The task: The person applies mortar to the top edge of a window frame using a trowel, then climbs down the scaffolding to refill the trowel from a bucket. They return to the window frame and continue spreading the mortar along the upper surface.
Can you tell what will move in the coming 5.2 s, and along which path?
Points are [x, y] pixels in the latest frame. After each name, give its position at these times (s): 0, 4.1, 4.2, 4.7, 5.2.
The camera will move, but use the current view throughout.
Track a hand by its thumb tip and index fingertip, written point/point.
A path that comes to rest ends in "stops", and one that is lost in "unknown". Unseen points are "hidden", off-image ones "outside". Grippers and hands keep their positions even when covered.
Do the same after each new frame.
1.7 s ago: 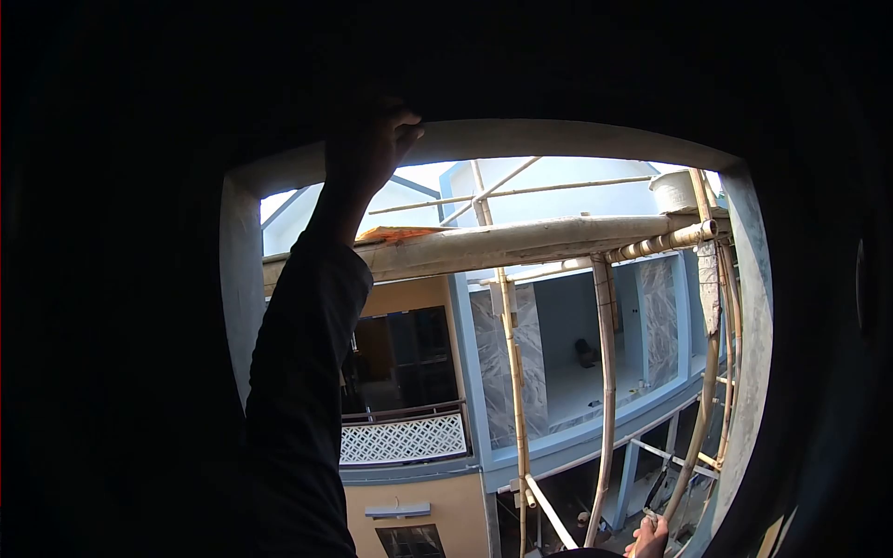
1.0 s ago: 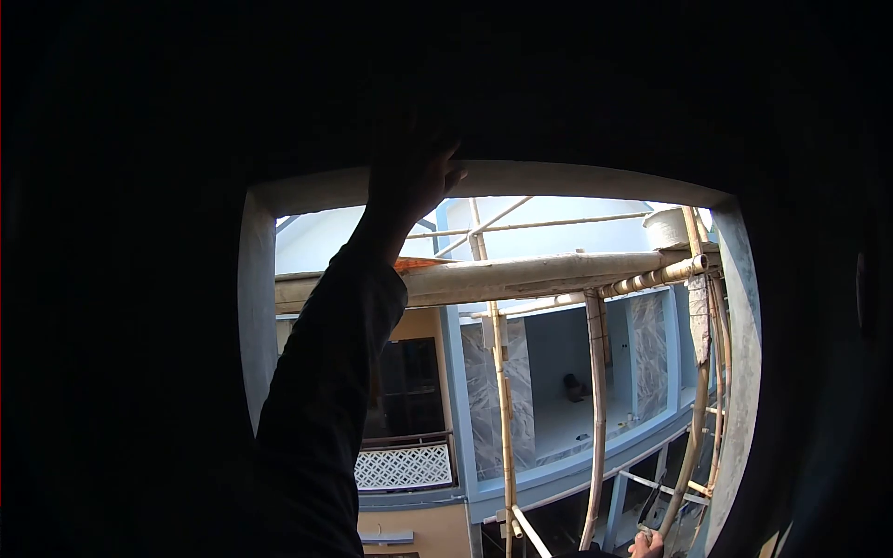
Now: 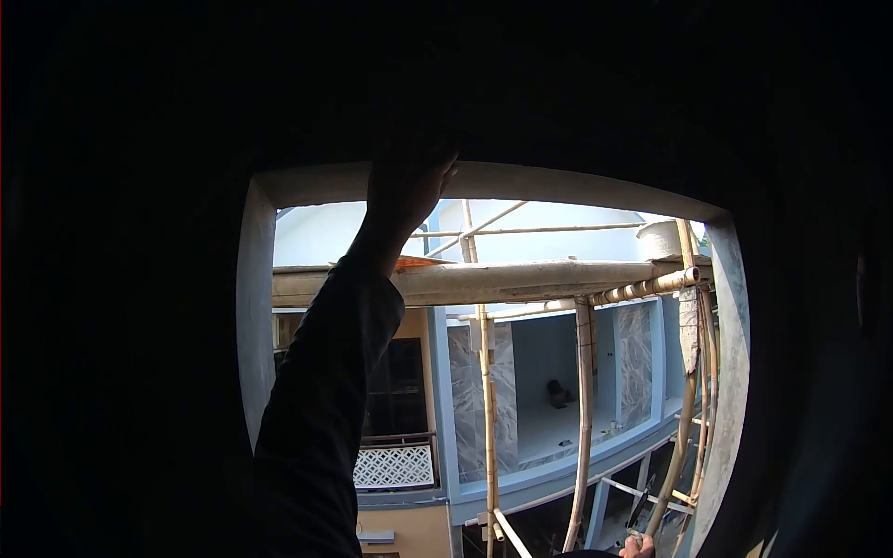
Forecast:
steel trowel with wooden handle: [638, 516] hidden [758, 480] hidden hidden

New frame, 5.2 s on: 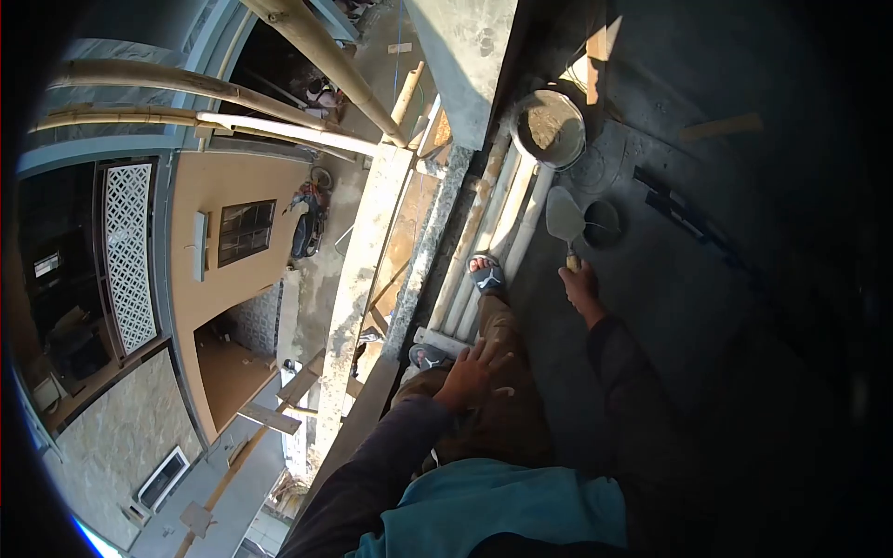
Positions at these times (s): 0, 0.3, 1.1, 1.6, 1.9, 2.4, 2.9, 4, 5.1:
steel trowel with wooden handle: [565, 223] [584, 175] [581, 172] [556, 219] [526, 203] [516, 206] stops
round grey bucket of mortar: [548, 128] [548, 128] [545, 142] [513, 198] stops
left hand: [511, 388]/[509, 354] [530, 371]/[529, 347] [526, 365]/[530, 344] [526, 371]/[530, 352] [523, 372]/[530, 350] unknown
right hand: [562, 265]/[574, 263] [549, 186]/[550, 194] [545, 163]/[546, 166] [527, 232]/[535, 236] [537, 227]/[548, 219] [531, 216]/[531, 215] [530, 216]/[529, 210] [525, 216]/[526, 215] [529, 233]/[535, 220]

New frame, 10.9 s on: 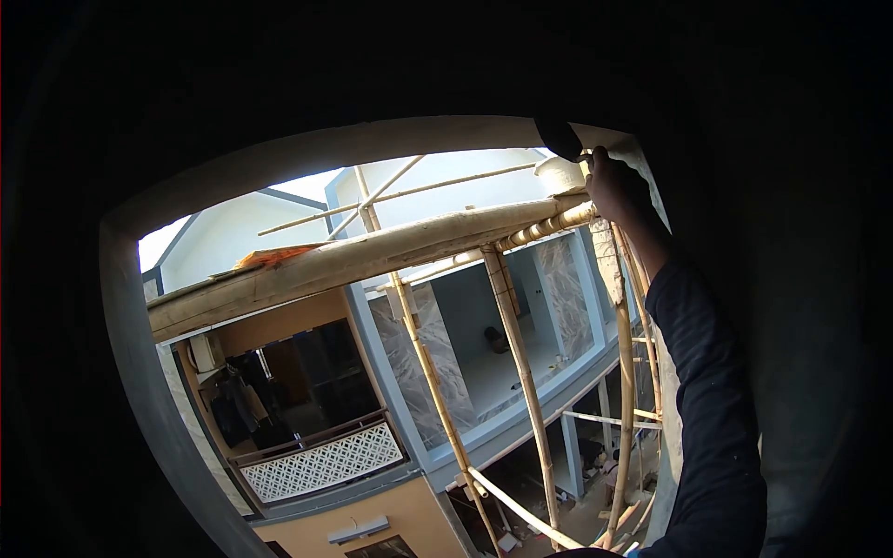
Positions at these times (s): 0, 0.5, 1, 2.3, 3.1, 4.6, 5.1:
steel trowel with wooden handle: hidden hidden [552, 135] [290, 149] [669, 298] outside outside

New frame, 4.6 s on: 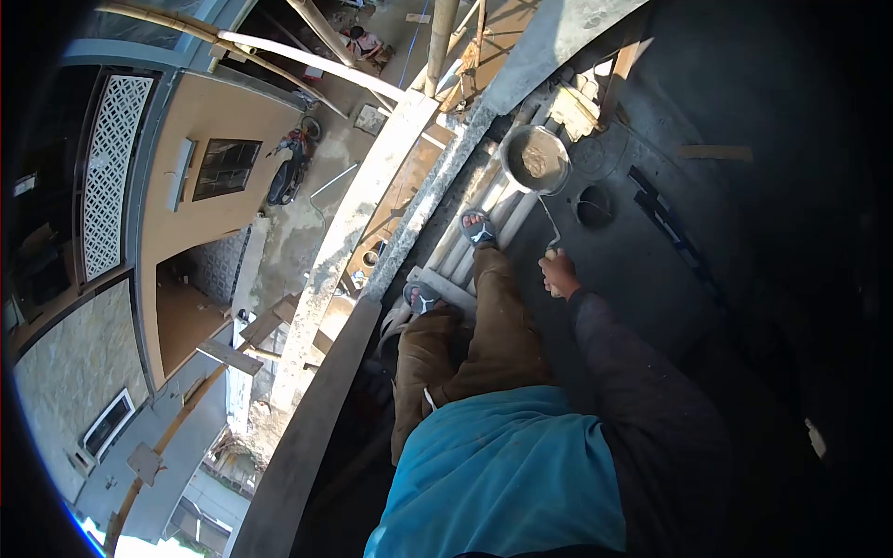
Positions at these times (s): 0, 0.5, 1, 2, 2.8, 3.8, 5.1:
steel trowel with wooden handle: [548, 223] [520, 191] [521, 190] [539, 159] [529, 154] [249, 160] hidden
left hand: outside [372, 396]/[355, 400] [438, 341]/[409, 335] [435, 339]/[412, 333] [436, 337]/[412, 332] outside outside
right hand: [545, 259]/[550, 257] [497, 217]/[509, 214] [510, 211]/[505, 213] [546, 177]/[549, 171] [531, 179]/[538, 177] [264, 165]/[245, 121] unknown

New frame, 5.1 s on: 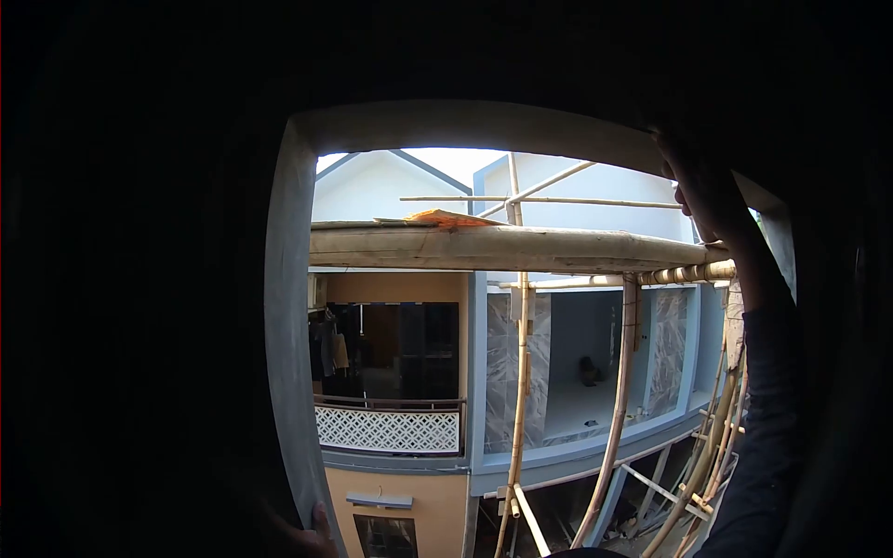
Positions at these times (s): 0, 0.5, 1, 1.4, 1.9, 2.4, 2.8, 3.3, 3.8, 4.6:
steel trowel with wooden handle: [656, 133] [599, 140] [583, 138] [654, 155] [540, 128] [657, 147] [550, 132] [639, 150] [626, 144] [653, 155]
right hand: [661, 139]/[665, 157] [648, 163]/[649, 160] [628, 157]/[635, 163] [689, 178]/[690, 178] [587, 149]/[592, 156] [681, 171]/[684, 171] [604, 152]/[615, 168] [671, 160]/[674, 177] [651, 169]/[663, 179] [676, 180]/[683, 197]

